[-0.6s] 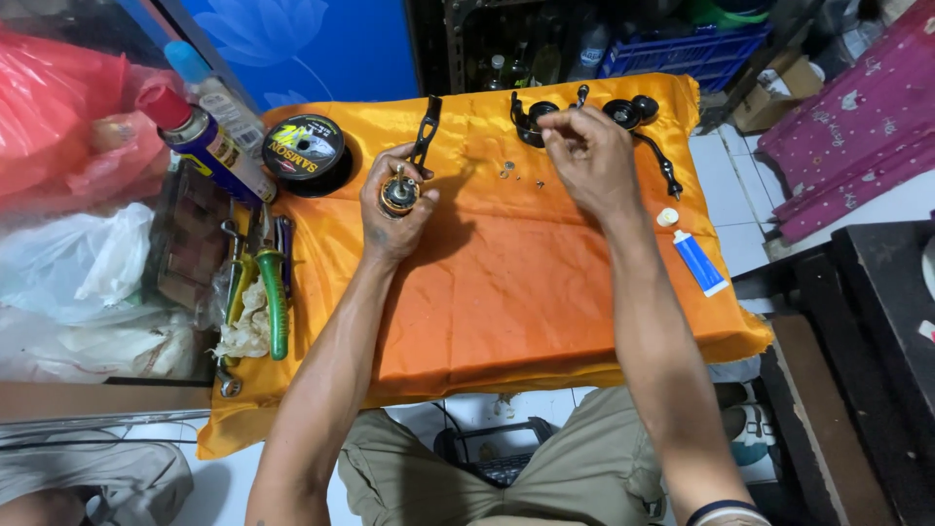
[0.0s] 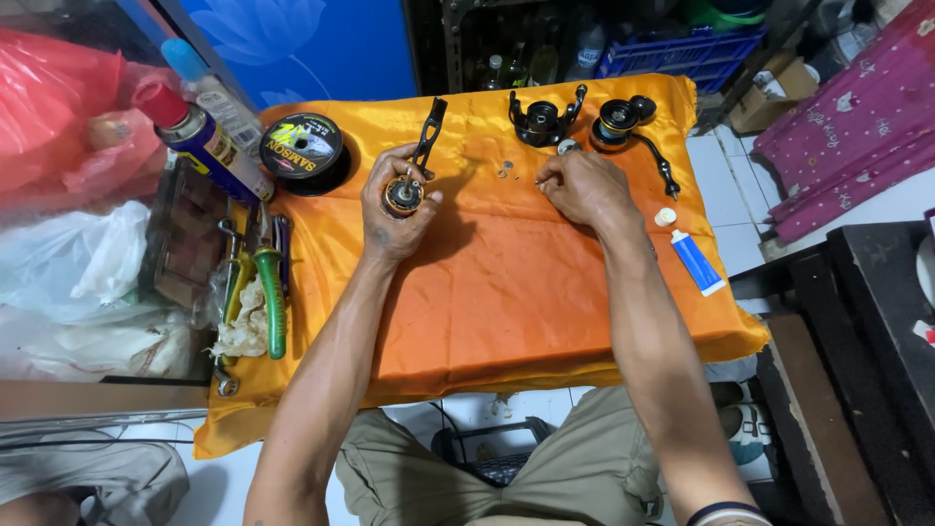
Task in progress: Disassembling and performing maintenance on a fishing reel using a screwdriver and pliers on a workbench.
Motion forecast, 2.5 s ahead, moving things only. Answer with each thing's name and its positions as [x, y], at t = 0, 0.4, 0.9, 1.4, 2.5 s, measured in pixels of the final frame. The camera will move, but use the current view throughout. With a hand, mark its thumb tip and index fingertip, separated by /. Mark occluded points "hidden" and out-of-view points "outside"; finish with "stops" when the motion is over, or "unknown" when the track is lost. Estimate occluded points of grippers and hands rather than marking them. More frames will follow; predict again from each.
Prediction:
left hand: [443, 191]/[421, 183] [443, 193]/[422, 183] [442, 195]/[422, 186] [442, 193]/[422, 183] [427, 182]/[405, 168]
right hand: [550, 186]/[539, 186] [543, 189]/[536, 188] [531, 151]/[524, 141] [482, 186]/[472, 179] [448, 215]/[432, 210]

